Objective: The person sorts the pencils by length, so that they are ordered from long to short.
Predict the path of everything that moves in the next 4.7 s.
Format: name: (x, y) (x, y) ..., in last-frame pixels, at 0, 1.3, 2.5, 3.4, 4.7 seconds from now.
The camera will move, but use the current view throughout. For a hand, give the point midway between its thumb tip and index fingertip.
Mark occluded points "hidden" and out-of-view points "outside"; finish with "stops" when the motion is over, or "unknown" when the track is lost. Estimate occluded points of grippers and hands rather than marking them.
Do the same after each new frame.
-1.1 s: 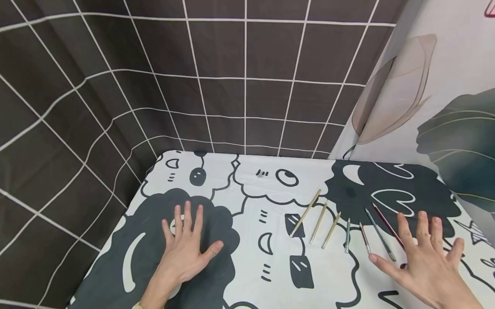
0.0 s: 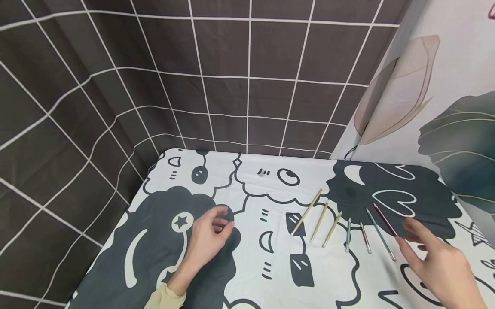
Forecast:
left hand: (233, 218) (268, 209) (289, 212) (300, 215) (307, 215)
right hand: (405, 229) (416, 233) (417, 234) (421, 235) (412, 235)

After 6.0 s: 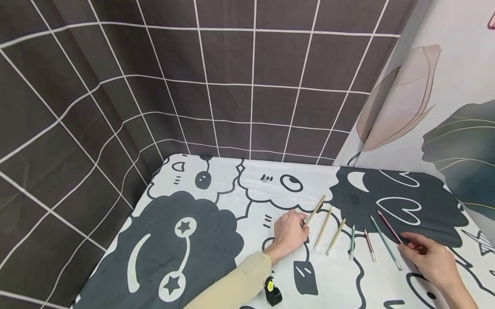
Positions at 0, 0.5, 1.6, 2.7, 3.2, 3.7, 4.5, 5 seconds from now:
long yellow pencil: (310, 219) (310, 218) (307, 216) (299, 212) (294, 208) (285, 203) (260, 203) (246, 205)
long red pencil: (398, 239) (399, 239) (402, 239) (397, 231) (386, 226) (366, 220) (318, 217) (297, 220)
left hand: (311, 223) (312, 225) (308, 225) (300, 218) (293, 216) (283, 210) (259, 209) (243, 214)
right hand: (409, 242) (407, 243) (413, 243) (407, 235) (397, 231) (376, 227) (324, 219) (303, 222)

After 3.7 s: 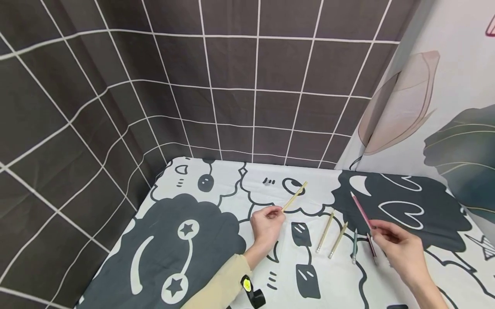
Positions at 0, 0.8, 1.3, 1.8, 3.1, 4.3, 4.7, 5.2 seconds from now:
long yellow pencil: (287, 205) (262, 205) (248, 207) (244, 214) (247, 218) stops
long red pencil: (368, 223) (320, 220) (299, 222) (294, 225) (282, 228) (266, 226) (262, 226) (259, 226)
left hand: (285, 213) (261, 212) (245, 216) (243, 220) (247, 228) stops
right hand: (379, 230) (326, 222) (305, 225) (298, 227) (286, 226) (268, 225) (265, 226) (263, 226)

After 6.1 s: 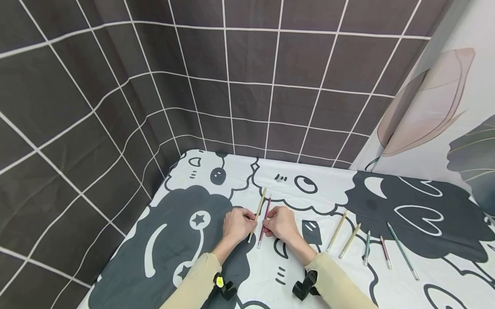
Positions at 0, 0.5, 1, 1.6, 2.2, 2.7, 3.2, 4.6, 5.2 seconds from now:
left hand: (258, 222) (258, 222) (258, 222) (259, 222) (258, 222) (258, 222) (254, 219) (305, 227) (308, 228)
right hand: (269, 222) (269, 221) (269, 221) (269, 222) (269, 221) (269, 221) (279, 223) (344, 235) (370, 239)

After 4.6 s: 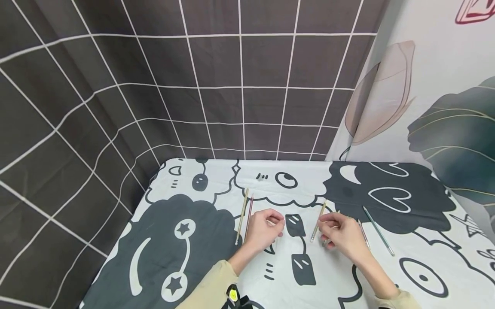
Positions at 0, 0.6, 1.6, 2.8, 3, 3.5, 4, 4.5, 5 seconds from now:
left hand: (287, 222) (291, 222) (303, 221) (315, 222) (317, 223) (319, 224) stops
right hand: (325, 225) (349, 225) (380, 225) (391, 226) stops

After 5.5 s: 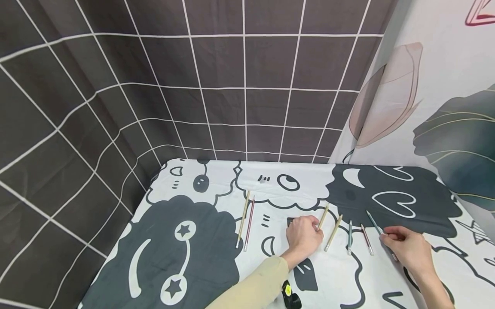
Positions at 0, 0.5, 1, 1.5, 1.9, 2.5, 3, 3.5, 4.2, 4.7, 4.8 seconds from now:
medium yellow pencil: (320, 224) (319, 223) (319, 219) (315, 217) (312, 215) (304, 215) (296, 216) (288, 216) (278, 216) (271, 217) (270, 218)
long green pencil: (381, 235) (383, 235) (384, 235) (384, 233) (380, 231) (367, 229) (352, 227) (340, 227) (325, 230) (317, 234) (316, 233)
left hand: (324, 228) (322, 228) (321, 226) (319, 224) (316, 223) (309, 223) (300, 225) (290, 225) (280, 225) (272, 227) (271, 227)
right hand: (391, 235) (392, 237) (394, 238) (394, 236) (389, 233) (375, 231) (361, 230) (348, 230) (333, 232) (323, 234) (322, 233)

